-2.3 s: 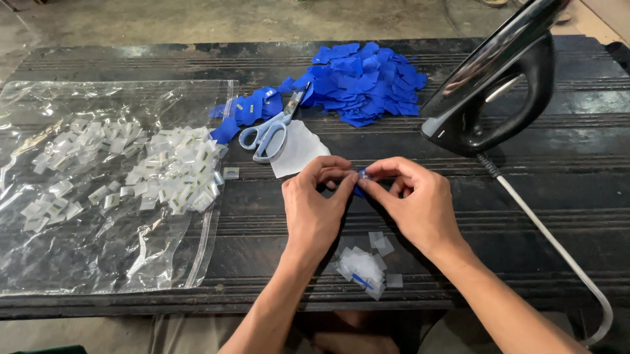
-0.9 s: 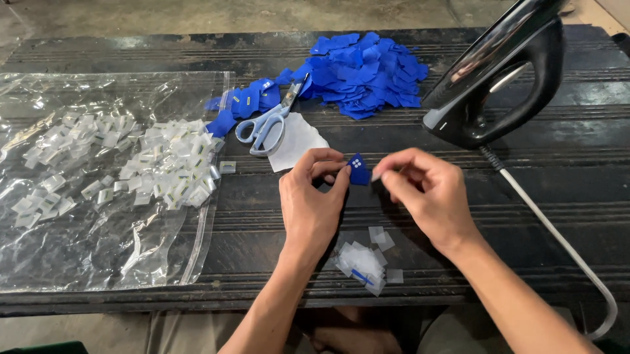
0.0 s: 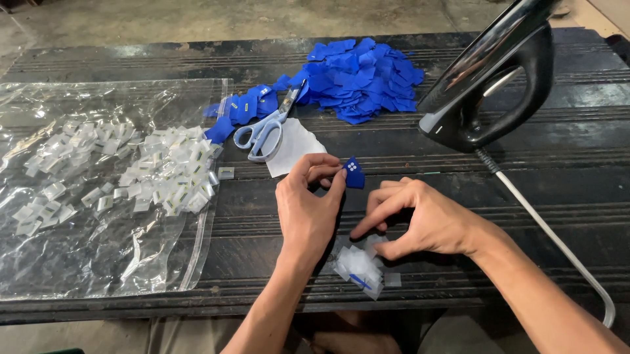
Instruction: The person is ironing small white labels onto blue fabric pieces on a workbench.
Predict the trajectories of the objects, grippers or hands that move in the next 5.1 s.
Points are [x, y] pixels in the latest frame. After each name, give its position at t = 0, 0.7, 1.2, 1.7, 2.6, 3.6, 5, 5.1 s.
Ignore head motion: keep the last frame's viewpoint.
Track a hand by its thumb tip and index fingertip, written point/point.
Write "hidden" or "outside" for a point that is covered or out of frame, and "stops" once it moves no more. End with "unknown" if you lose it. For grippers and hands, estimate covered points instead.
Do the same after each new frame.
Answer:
blue fabric piece with white logo: [353, 173] [353, 173] [352, 174] [352, 174] [339, 156] [283, 100] [245, 86] [245, 85]
clear backing film square: [375, 242] [381, 244] [378, 243] [392, 234] [385, 256] [385, 256] hidden hidden
left hand: [343, 176]/[339, 166] [343, 174]/[342, 165] [343, 174]/[342, 165] [342, 175]/[343, 166] [330, 160]/[330, 153] [359, 156]/[352, 178] [305, 96]/[293, 103] [307, 92]/[293, 103]
right hand: [372, 253]/[353, 237] [365, 234]/[376, 246] [363, 222]/[382, 241] [393, 180]/[386, 213] [393, 171]/[384, 198] [386, 174]/[383, 207] stops

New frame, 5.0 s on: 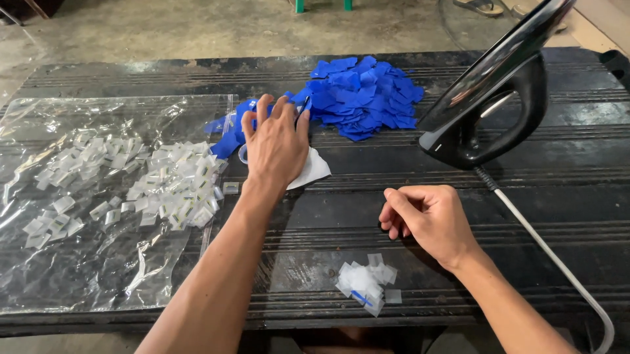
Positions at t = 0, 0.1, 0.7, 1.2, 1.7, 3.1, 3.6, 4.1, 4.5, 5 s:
small blue fabric rectangle: hidden hidden hidden [378, 190] [365, 196] [367, 213] stops
blue fabric scrap: [286, 100] [286, 100] [286, 100] [286, 100] [286, 100] [286, 100] [286, 100] [286, 90] [286, 84] [287, 76]
left hand: [309, 114]/[297, 120] [310, 110]/[297, 120] [298, 111]/[295, 106] [367, 196]/[373, 199] [345, 190]/[357, 175] [349, 183]/[352, 181] [348, 169]/[353, 169] [294, 118]/[292, 114] [278, 98]/[284, 94] [279, 83]/[281, 69]
right hand: [385, 193]/[384, 225] [386, 193]/[384, 225] [389, 191]/[385, 222] [387, 180]/[377, 182] [378, 196]/[370, 187] [372, 201]/[368, 193] [374, 197]/[367, 191] [380, 195]/[372, 192] stops

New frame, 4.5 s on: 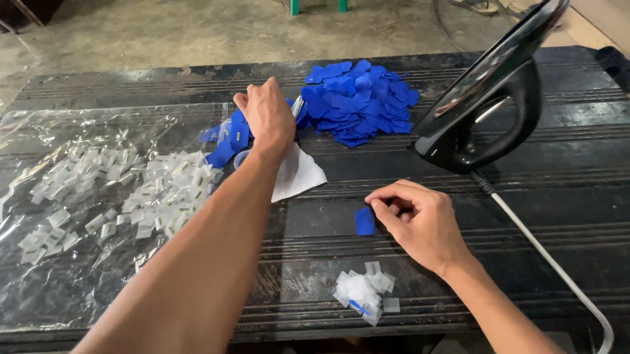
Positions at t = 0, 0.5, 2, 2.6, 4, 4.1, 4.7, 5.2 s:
left hand: [274, 105]/[280, 101] [274, 91]/[275, 77] [326, 116]/[327, 106] [325, 117]/[326, 107] [340, 214]/[342, 214] [331, 209]/[334, 209] [207, 232]/[201, 220] [203, 235]/[181, 226]
right hand: [375, 204]/[369, 202] [376, 203]/[370, 201] [376, 204]/[371, 202] [375, 203]/[371, 201] [369, 215]/[363, 211] [369, 214]/[363, 210] [365, 213]/[362, 218] [366, 213]/[362, 220]

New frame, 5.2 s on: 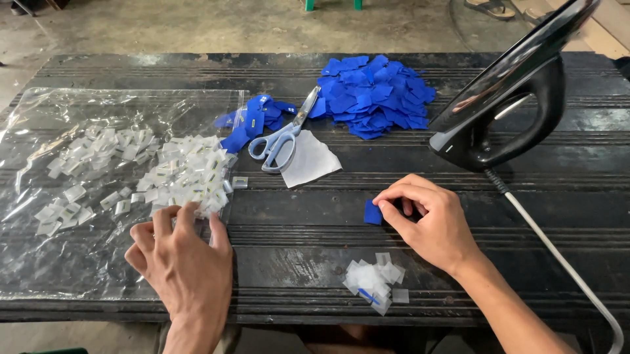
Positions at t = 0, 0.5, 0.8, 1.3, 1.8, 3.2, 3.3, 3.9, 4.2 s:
clear label with white logo: hidden hidden hidden [228, 199] [312, 181] [376, 189] stops
left hand: [217, 216]/[196, 207] [245, 208]/[238, 197] [247, 208]/[236, 198] [238, 199]/[231, 193] [326, 188]/[320, 161] [377, 200]/[382, 166] [378, 201]/[387, 176] [373, 199]/[380, 190] [379, 199]/[383, 192]
right hand: [381, 202]/[377, 209] [381, 203]/[377, 208] [380, 202]/[378, 208] [381, 202]/[377, 209] [385, 198]/[378, 196] [383, 202]/[382, 179] [384, 203]/[381, 179] [380, 200]/[379, 180] [384, 200]/[384, 181]

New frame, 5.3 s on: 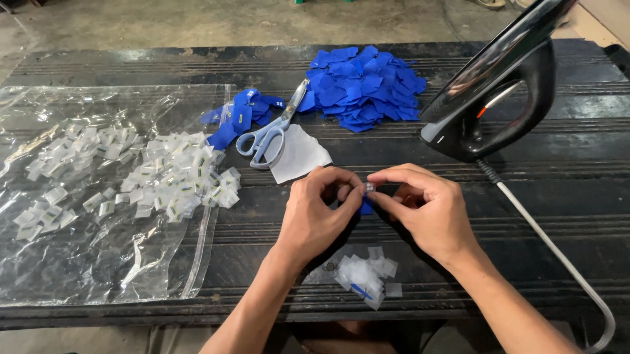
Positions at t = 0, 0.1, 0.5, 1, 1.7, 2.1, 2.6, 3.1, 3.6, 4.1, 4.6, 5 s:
left hand: [363, 191]/[360, 190] [364, 185]/[358, 180] [358, 214]/[350, 197] [357, 215]/[354, 206] [357, 215]/[354, 207] [358, 214]/[354, 206] [357, 215]/[353, 207] [357, 214]/[353, 207] [357, 215]/[353, 207] [357, 214]/[353, 207] [358, 214]/[354, 205] [340, 189]/[342, 190]
right hand: [371, 197]/[369, 181] [374, 193]/[373, 178] [372, 196]/[365, 181] [372, 198]/[366, 186] [373, 203]/[368, 178] [375, 199]/[370, 173] [370, 203]/[366, 177] [369, 203]/[365, 177] [368, 200]/[364, 175] [366, 201]/[362, 177] [371, 196]/[367, 175] [387, 181]/[377, 171]

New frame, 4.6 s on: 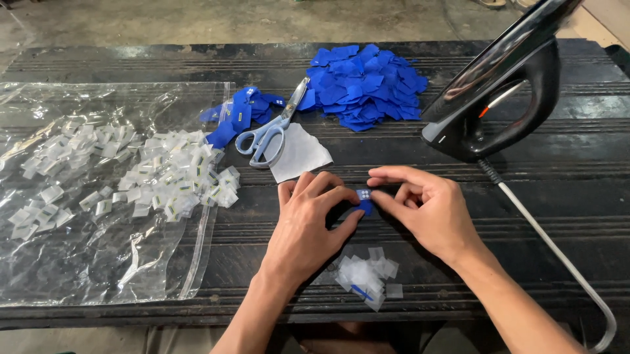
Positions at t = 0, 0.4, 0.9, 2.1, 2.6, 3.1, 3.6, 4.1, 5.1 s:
white paper sheet: [300, 153] [300, 153] [302, 150] [375, 202] stops
black electric iron: [498, 87] [498, 87] [498, 87] [498, 87] [498, 87] [498, 87] [498, 87] [498, 87] [472, 91]
left hand: [358, 214]/[354, 205] [341, 189]/[342, 191] [323, 183]/[319, 165] [376, 222]/[356, 183] stops
right hand: [372, 196]/[368, 175] [388, 181]/[378, 171] [392, 179]/[380, 169] [388, 187]/[387, 169] [390, 191]/[380, 188] [386, 196]/[379, 192] [390, 192]/[379, 189] [492, 144]/[529, 159] [499, 71]/[509, 98]

